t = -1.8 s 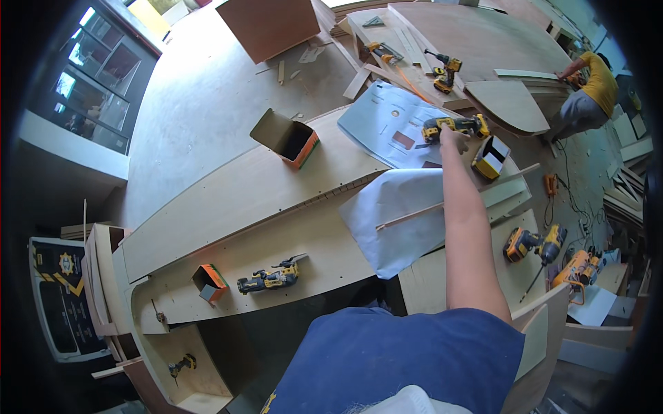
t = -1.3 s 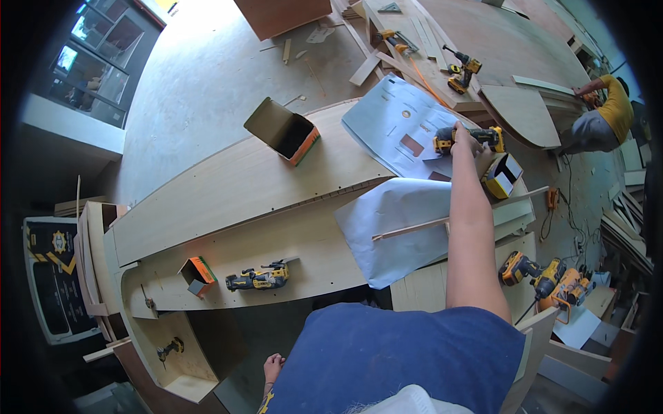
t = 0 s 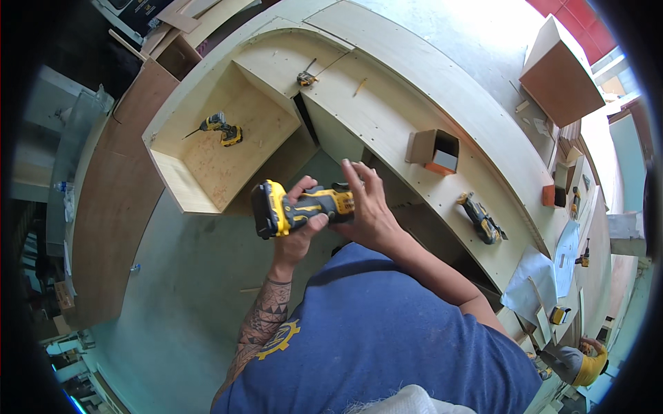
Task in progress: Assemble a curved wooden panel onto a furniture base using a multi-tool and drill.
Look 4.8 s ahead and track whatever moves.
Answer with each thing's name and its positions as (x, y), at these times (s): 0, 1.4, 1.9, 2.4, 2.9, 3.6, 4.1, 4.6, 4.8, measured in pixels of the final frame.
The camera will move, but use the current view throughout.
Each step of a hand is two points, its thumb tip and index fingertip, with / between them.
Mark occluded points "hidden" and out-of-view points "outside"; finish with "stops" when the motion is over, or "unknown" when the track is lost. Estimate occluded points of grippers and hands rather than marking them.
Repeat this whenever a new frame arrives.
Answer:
yellow and black oscillating multi-tool: (306, 205) (284, 18) (289, 18) (289, 18) (292, 18) stops
left hand: (326, 215)/(308, 180) (290, 20)/(290, 12) (293, 19)/(295, 13) (295, 20)/(296, 13) (296, 21)/(299, 14) (299, 23)/(302, 15) stops
right hand: (342, 215)/(352, 158) (308, 30)/(298, 33) (309, 32)/(298, 35) (309, 33)/(298, 36) (312, 33)/(301, 35) stops

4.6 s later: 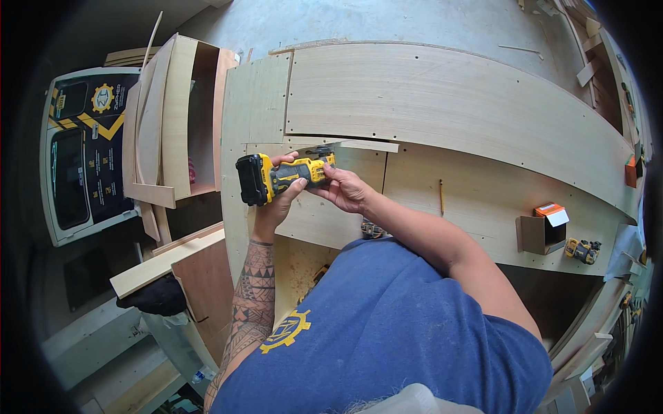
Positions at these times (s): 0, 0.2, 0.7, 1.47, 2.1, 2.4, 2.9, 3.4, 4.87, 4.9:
yellow and black oscillating multi-tool: (288, 173) (289, 173) (292, 172) (295, 173) (298, 170) (303, 169) (308, 167) (313, 165) (295, 179) (295, 179)
right hand: (327, 159)/(312, 163) (328, 160)/(312, 164) (334, 158)/(317, 162) (335, 159)/(319, 163) (340, 158)/(322, 162) (344, 157)/(325, 161) (344, 157)/(327, 160) (349, 156)/(332, 159) (330, 162)/(314, 166) (330, 162)/(314, 166)

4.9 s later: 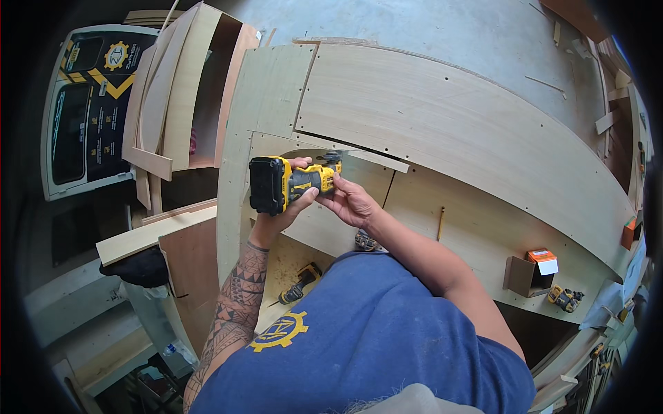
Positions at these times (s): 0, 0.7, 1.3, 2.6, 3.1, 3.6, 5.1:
yellow and black oscillating multi-tool: (298, 181) (299, 187) (296, 195) (302, 190) (298, 180) (301, 177) (305, 170)

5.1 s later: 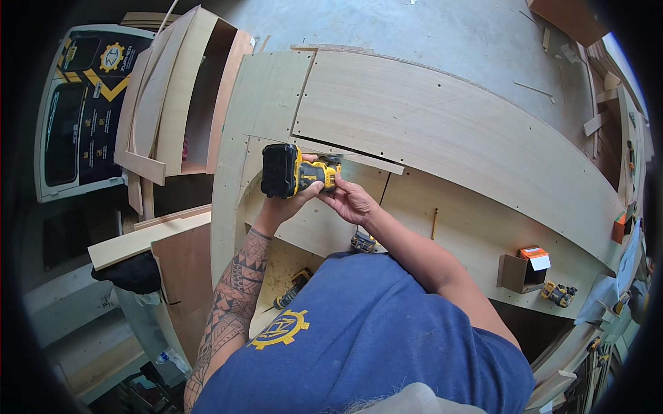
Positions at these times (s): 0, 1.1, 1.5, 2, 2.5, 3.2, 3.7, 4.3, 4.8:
yellow and black oscillating multi-tool: (301, 173) (301, 174) (302, 178) (310, 180) (315, 184) (316, 185) (323, 182) (311, 201) (321, 201)
left hand: (321, 181)/(312, 155) (323, 183)/(316, 158) (324, 187)/(314, 162) (334, 189)/(323, 163) (339, 191)/(328, 165) (338, 194)/(329, 165) (343, 191)/(335, 163) (328, 207)/(319, 180) (337, 205)/(327, 180)
right hand: (339, 169)/(322, 170) (341, 170)/(322, 171) (341, 171)/(324, 172) (352, 173)/(334, 172) (354, 175)/(336, 173) (353, 175)/(335, 175) (359, 175)/(341, 175) (342, 182)/(327, 180) (345, 183)/(330, 182)

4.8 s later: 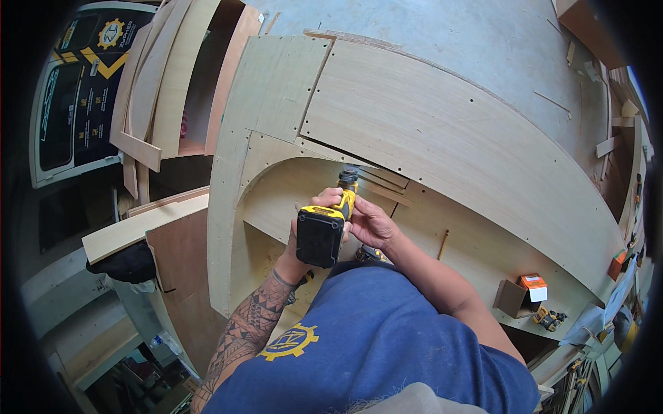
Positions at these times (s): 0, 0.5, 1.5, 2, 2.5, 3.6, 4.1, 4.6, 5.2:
yellow and black oscillating multi-tool: (330, 215) (326, 212) (325, 214) (317, 200) (311, 192) (317, 196) (321, 197) (323, 202) (335, 208)
left hand: (349, 225)/(341, 199) (344, 223)/(336, 196) (338, 221)/(332, 196) (337, 211)/(329, 184) (334, 207)/(323, 179) (341, 211)/(332, 184) (347, 210)/(338, 182) (348, 215)/(337, 188) (359, 219)/(352, 195)
right hand: (358, 194)/(340, 190) (357, 193)/(339, 189) (349, 191)/(331, 189) (348, 184)/(331, 181) (348, 182)/(331, 179) (354, 186)/(336, 182) (361, 184)/(343, 180) (365, 188)/(347, 184) (370, 190)/(353, 186)

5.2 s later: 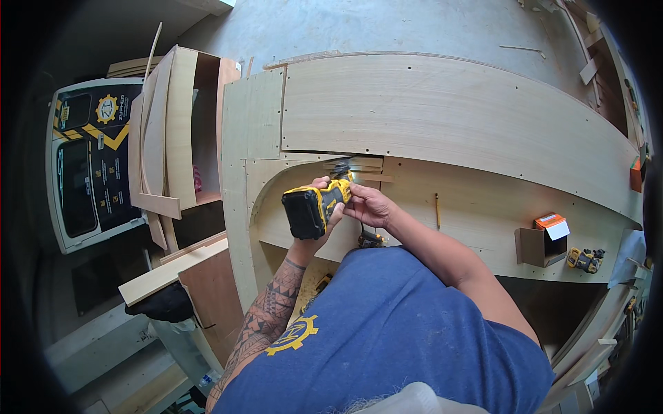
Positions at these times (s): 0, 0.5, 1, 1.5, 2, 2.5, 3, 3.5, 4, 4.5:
yellow and black oscillating multi-tool: (321, 202) (283, 242) (285, 260) (290, 240) (291, 228) (294, 214) (293, 214) (290, 220) stops
thin plywood offcut strips: (362, 170) (349, 169) (357, 181) (444, 217) (468, 232) (475, 239) (465, 231) stops
left hand: (341, 204)/(325, 182) (299, 246)/(273, 223) (302, 260)/(273, 241) (305, 240)/(284, 224) (305, 229)/(287, 213) (311, 214)/(294, 198) (302, 220)/(284, 200) (299, 220)/(281, 197) (299, 218)/(281, 193) (305, 221)/(285, 198)
right hand: (352, 180)/(337, 181) (355, 186)/(357, 165) (375, 184)/(373, 165) (450, 231)/(459, 212) (470, 246)/(484, 229) (476, 242)/(495, 233) (328, 180)/(311, 192) (321, 187)/(299, 192) (321, 189)/(299, 194) (329, 185)/(308, 191)

